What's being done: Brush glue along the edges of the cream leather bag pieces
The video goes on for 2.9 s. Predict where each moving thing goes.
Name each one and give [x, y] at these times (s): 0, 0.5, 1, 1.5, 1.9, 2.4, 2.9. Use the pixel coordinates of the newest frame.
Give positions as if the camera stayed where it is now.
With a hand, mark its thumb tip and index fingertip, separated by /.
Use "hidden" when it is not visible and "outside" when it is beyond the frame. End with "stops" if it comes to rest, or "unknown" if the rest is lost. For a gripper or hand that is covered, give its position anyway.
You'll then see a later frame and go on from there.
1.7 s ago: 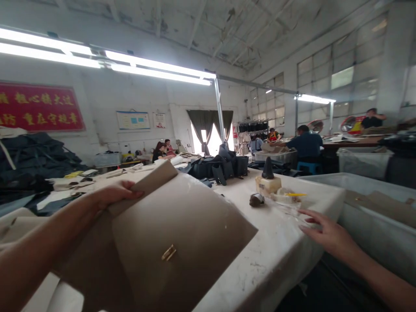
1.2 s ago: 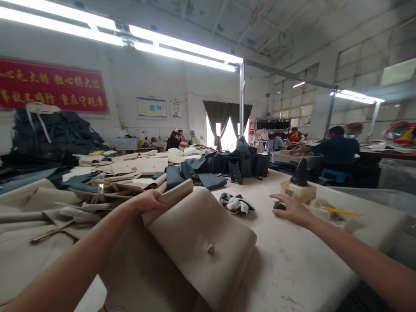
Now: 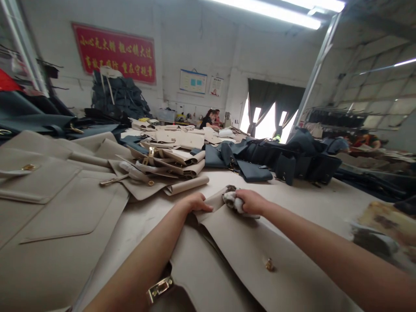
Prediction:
cream leather bag piece with gold clasp: [244, 260] [244, 262] [239, 260] [239, 263] [243, 262] [264, 295] [279, 294]
stained white rag: [235, 202] [288, 233] [305, 248] [387, 280] [401, 250] [272, 217] outside
left hand: [214, 212]/[207, 210] [211, 209]/[206, 208] [212, 208]/[207, 207] [211, 210]/[206, 208] [220, 203]/[224, 199] [248, 230]/[249, 234] outside/[284, 237]
right hand: [245, 201]/[239, 197] [304, 243]/[299, 247] [330, 267]/[324, 275] [392, 305]/[372, 297] [407, 252]/[392, 237] [287, 232]/[279, 233] outside

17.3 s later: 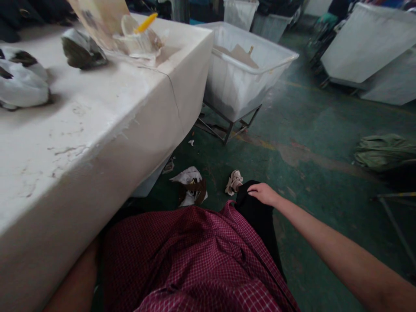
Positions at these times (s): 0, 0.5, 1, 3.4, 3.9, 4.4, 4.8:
right hand: [249, 194]/[247, 197] [248, 185]/[248, 187] [204, 200]/[199, 196] unknown

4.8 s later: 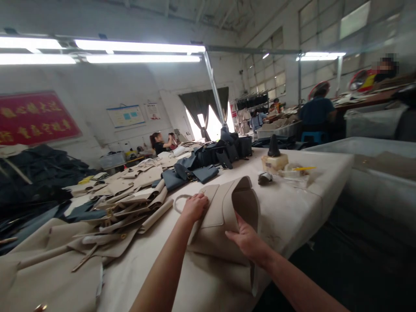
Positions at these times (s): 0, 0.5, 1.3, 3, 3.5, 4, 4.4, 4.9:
cream leather bag piece with pocket and handle: [221, 224] [223, 222] [246, 203] hidden [249, 214] stops
yellow-handled glue brush: [302, 169] [302, 169] [302, 169] [319, 181] [295, 176] [295, 185] [305, 198] [295, 180]
left hand: [202, 207]/[208, 205] [203, 202]/[203, 199] [228, 189]/[227, 184] unknown
right hand: [224, 230]/[221, 205] [252, 227]/[239, 203] [310, 175]/[326, 172] [318, 177]/[318, 179] [292, 174]/[292, 177] [291, 185]/[294, 189] [302, 193]/[301, 198] [291, 179]/[288, 181]

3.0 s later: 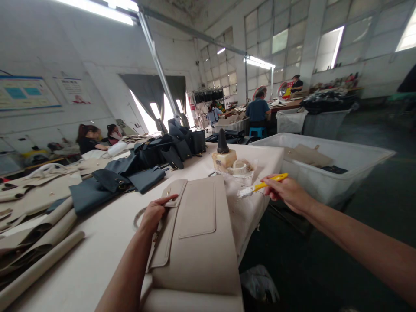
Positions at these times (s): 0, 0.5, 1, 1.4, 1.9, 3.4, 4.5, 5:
cream leather bag piece with pocket and handle: hidden [194, 233] [194, 236] [194, 238] [194, 238] [195, 242] stops
yellow-handled glue brush: [262, 185] [240, 180] [240, 191] [249, 209] [240, 184] [242, 181] [255, 215] [246, 192]
right hand: [262, 180]/[261, 182] [238, 177]/[238, 180] [237, 190]/[239, 197] [247, 203]/[246, 209] [237, 184]/[235, 186] [238, 178]/[236, 186] [252, 212]/[250, 219] [236, 190]/[244, 204]

